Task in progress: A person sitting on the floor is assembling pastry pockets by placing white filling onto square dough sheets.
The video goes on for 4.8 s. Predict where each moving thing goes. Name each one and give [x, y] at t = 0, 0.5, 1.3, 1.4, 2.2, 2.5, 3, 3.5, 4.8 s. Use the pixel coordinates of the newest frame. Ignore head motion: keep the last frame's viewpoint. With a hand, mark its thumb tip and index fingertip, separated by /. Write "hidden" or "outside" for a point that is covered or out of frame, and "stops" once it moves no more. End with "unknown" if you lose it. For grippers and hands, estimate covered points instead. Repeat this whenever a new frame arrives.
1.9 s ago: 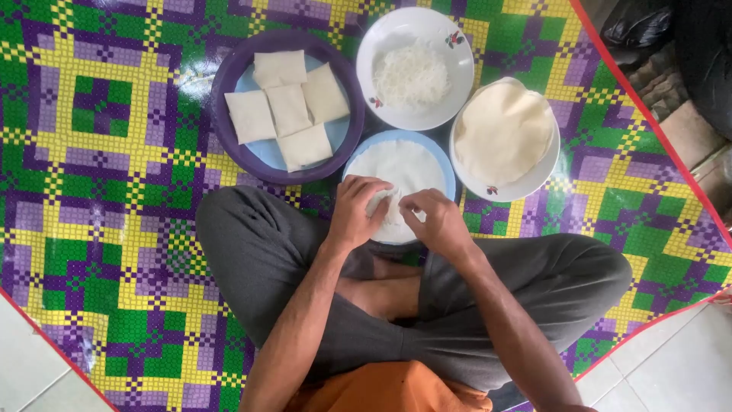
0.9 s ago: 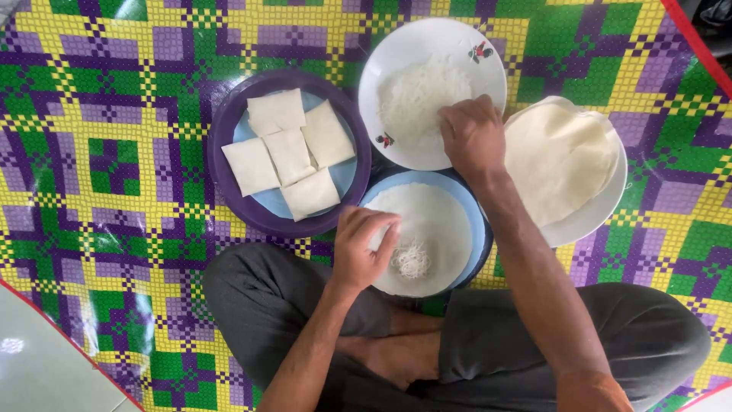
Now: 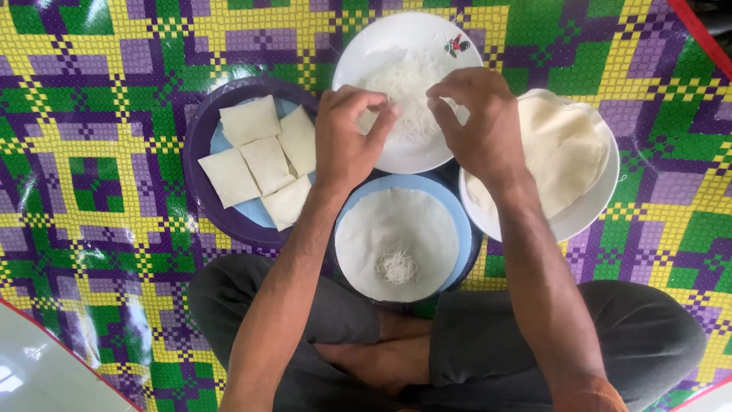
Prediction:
pinch of white noodle filling: [414, 101] [407, 102] [416, 86] [414, 87] [416, 97] [406, 107] [386, 275] [381, 265] hidden
left hand: [395, 112]/[388, 107] [407, 104]/[403, 105] [401, 99]/[409, 82] [416, 107]/[414, 79] [413, 118]/[408, 100] [419, 122]/[409, 105] [383, 292]/[383, 275] [371, 268]/[371, 257] [368, 261]/[380, 252]
right hand: [436, 107]/[433, 94] [407, 121]/[401, 113] [437, 104]/[432, 83] [436, 104]/[429, 87] [421, 110]/[415, 93] [416, 118]/[414, 103] [419, 278]/[406, 265] [387, 304]/[378, 290] [402, 263]/[386, 254]

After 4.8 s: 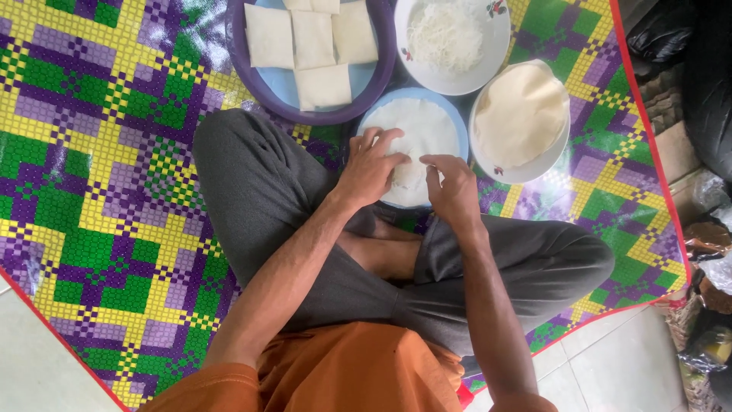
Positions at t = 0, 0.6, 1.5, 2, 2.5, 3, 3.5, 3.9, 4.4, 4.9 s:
pinch of white noodle filling: hidden hidden hidden hidden hidden [499, 6] [490, 15] [505, 11] [496, 15] [486, 19]
left hand: [392, 168]/[406, 161] [406, 164]/[407, 161] [432, 159]/[441, 152] [457, 48]/[466, 41] [460, 31]/[462, 24] [494, 0]/outside [490, 6]/outside [496, 9]/[492, 14] [496, 4]/[493, 3] [488, 14]/[496, 7]
right hand: [434, 166]/[422, 156] [429, 165]/[422, 158] [473, 62]/[478, 48] outside [522, 7]/[518, 3] [515, 14]/[511, 7] [492, 29]/[488, 25] [520, 18]/[514, 8] [518, 23]/[508, 15] [495, 34]/[491, 29]

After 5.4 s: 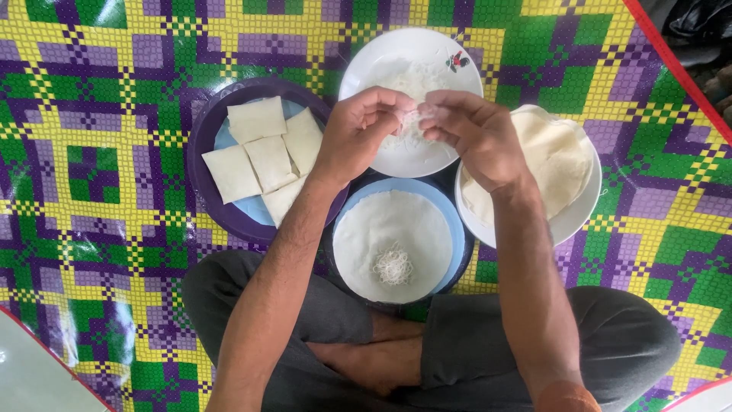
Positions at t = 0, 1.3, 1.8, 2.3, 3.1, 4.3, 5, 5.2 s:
pinch of white noodle filling: [412, 114] [416, 122] [394, 195] [363, 275] [367, 274] hidden hidden hidden
left hand: [404, 118]/[415, 105] [426, 136]/[421, 120] [398, 216]/[398, 198] [348, 275]/[360, 257] [360, 265]/[363, 261] [363, 267]/[369, 264] [375, 284]/[377, 259] [372, 274]/[379, 256]
right hand: [438, 112]/[429, 101] [432, 125]/[428, 121] [422, 156]/[416, 153] [382, 312]/[366, 303] [381, 271]/[378, 264] [399, 271]/[386, 263] [395, 272]/[393, 251] [399, 279]/[395, 260]

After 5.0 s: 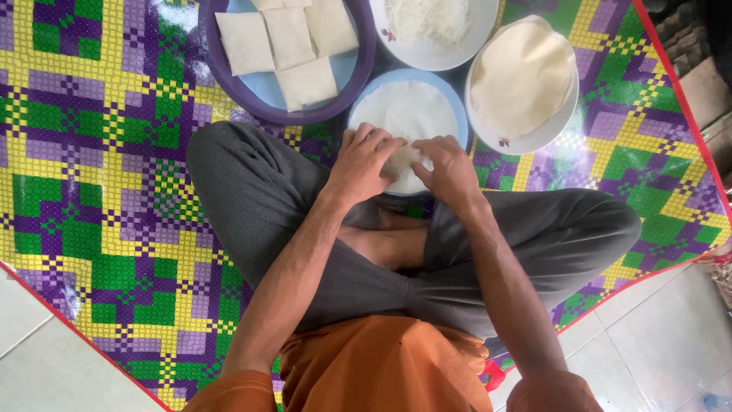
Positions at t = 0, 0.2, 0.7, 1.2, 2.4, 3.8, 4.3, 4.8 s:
left hand: [394, 173]/[402, 146] [392, 163]/[404, 144] [394, 159]/[400, 147] [395, 162]/[398, 150] [406, 149]/[410, 147] [429, 35]/[432, 31] [422, 19]/outside [422, 39]/[424, 33]
right hand: [413, 163]/[415, 142] [418, 168]/[417, 149] [425, 159]/[410, 151] [423, 164]/[412, 155] [447, 113]/[438, 103] [483, 6]/outside [476, 13]/[474, 8] outside

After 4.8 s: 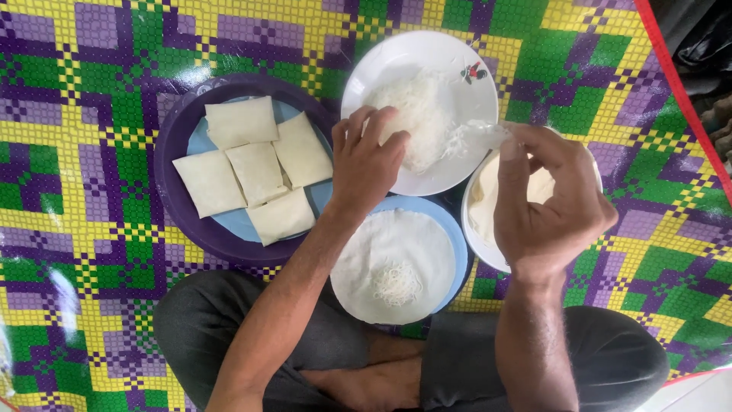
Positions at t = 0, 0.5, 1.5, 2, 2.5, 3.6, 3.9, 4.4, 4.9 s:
pinch of white noodle filling: [475, 136] [494, 139] [461, 144] [467, 142] [443, 139] [466, 148] [460, 150] [432, 143] [435, 143]
left hand: [400, 141]/[399, 139] [403, 136]/[409, 116] [408, 141]/[412, 115] [416, 152]/[414, 145] [416, 144]/[422, 128] [394, 145]/[399, 128] [397, 144]/[400, 139] [412, 142]/[425, 130] [418, 150]/[418, 136]
right hand: [514, 138]/[518, 134] [512, 144]/[520, 133] [470, 139]/[462, 129] [483, 140]/[475, 131] [462, 140]/[455, 131] [466, 158]/[474, 139] [457, 158]/[464, 140] [438, 153]/[431, 146] [461, 148]/[452, 145]

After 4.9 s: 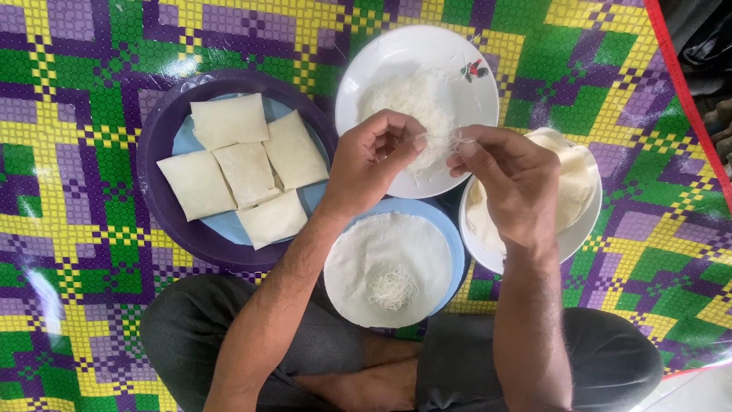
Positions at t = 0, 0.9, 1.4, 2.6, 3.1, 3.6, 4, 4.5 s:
pinch of white noodle filling: [441, 141] [442, 151] [388, 279] [387, 261] hidden hidden hidden hidden
left hand: [424, 148]/[423, 133] [426, 157]/[430, 152] [386, 286]/[389, 284] [374, 251]/[381, 244] [379, 267]/[389, 251] [367, 263]/[385, 261] [374, 267]/[390, 255] [372, 267]/[392, 260]
right hand: [469, 146]/[459, 143] [475, 137]/[466, 134] [525, 307]/[522, 291] [398, 317]/[385, 310] [407, 306]/[403, 298] [435, 248]/[424, 234] [429, 265]/[411, 251] [405, 290]/[394, 277]

